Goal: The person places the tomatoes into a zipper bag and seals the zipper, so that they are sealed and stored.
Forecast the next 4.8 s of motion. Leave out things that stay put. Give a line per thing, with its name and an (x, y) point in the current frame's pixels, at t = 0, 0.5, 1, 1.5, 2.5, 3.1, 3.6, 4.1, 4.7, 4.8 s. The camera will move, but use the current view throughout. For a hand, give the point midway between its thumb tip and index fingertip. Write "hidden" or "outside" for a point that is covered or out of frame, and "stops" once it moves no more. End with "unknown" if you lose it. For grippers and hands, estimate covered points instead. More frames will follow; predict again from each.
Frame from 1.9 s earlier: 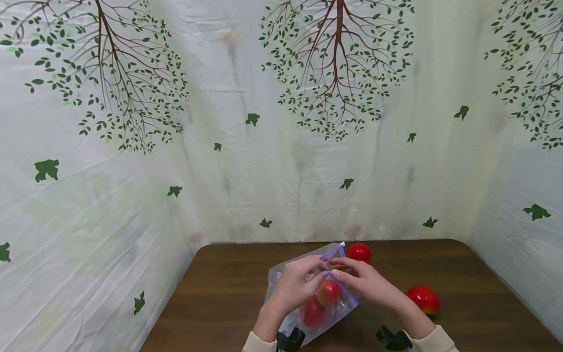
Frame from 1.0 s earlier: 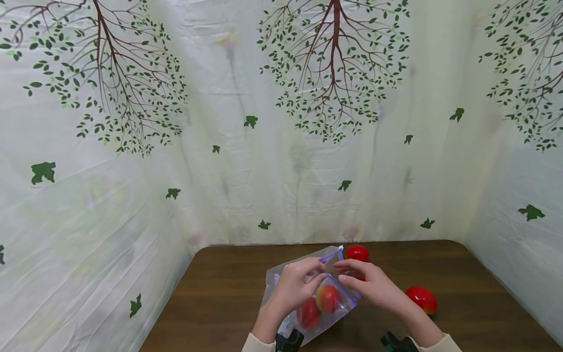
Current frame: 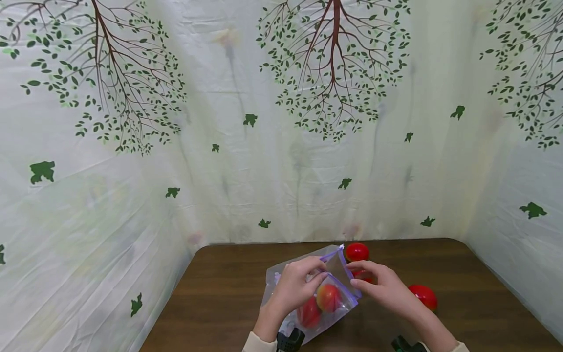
right hand: (341, 274) (346, 276) (355, 279) (364, 281) (386, 284) (400, 286) (407, 290) (409, 297) stops

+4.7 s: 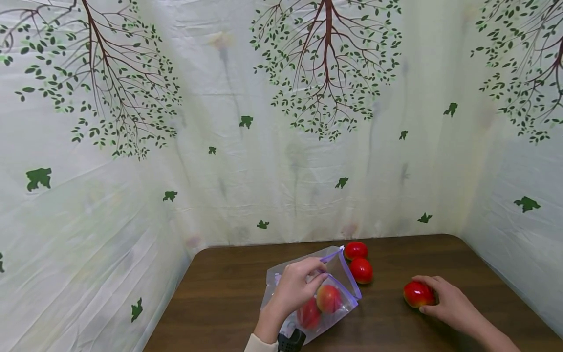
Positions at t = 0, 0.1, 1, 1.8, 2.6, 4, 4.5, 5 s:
red and yellow tomato: (419, 294) (419, 294) (419, 294) (419, 289) (412, 281) (386, 264) (375, 262) (363, 260)
right hand: (407, 294) (407, 295) (408, 294) (407, 288) (400, 279) (376, 260) (366, 259) (356, 257)

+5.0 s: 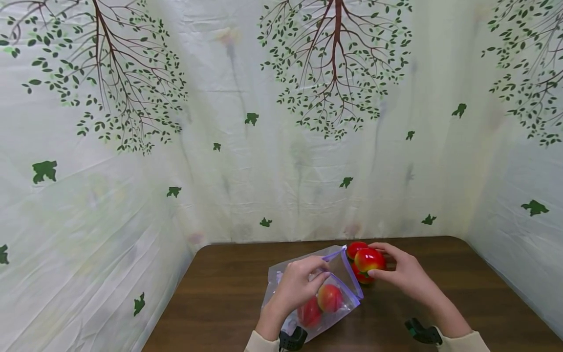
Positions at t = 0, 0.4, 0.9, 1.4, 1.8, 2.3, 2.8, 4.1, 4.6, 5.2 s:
clear zipper bag with purple seal: (313, 294) (313, 294) (313, 294) (313, 294) (313, 295) (310, 296) (306, 298) stops
red and yellow tomato: (369, 261) (363, 267) (356, 275) (353, 281) (352, 283) (343, 290) (332, 294) (309, 311) stops
right hand: (361, 257) (354, 263) (346, 270) (342, 278) (341, 281) (333, 285) (328, 287) (323, 287) (329, 281) (335, 277)

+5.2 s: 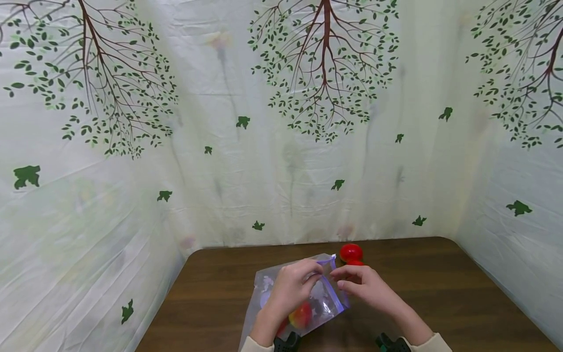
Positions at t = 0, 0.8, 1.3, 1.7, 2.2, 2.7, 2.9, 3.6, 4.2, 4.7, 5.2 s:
right hand: (326, 279) (332, 275) (341, 268) (346, 266) (349, 265) (345, 263) (344, 263) (343, 269) (343, 271) (346, 268) (347, 268)

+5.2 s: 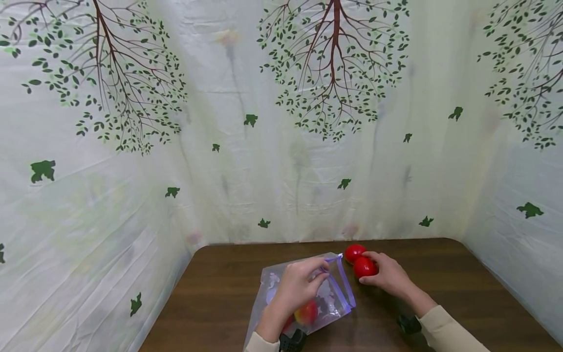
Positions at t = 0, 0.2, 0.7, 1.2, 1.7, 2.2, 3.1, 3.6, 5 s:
red tomato: (365, 268) (366, 268) (368, 266) (370, 264) (370, 264) (367, 266) (358, 266) (354, 268) (342, 277)
right hand: (353, 267) (354, 266) (357, 264) (358, 263) (358, 262) (356, 263) (347, 264) (344, 265) (332, 275)

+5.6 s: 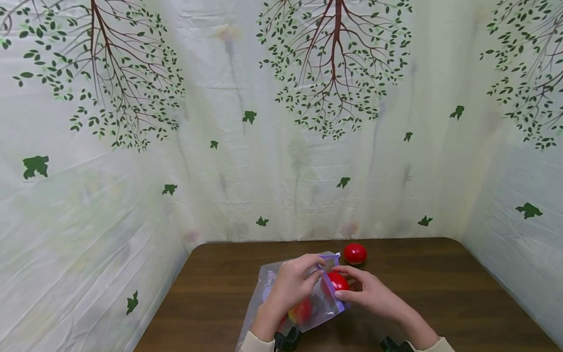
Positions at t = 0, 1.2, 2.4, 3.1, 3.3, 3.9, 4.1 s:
red tomato: (335, 286) (320, 305) stops
right hand: (326, 280) (319, 297) (327, 287) (335, 277) (336, 275) (338, 269) (339, 267)

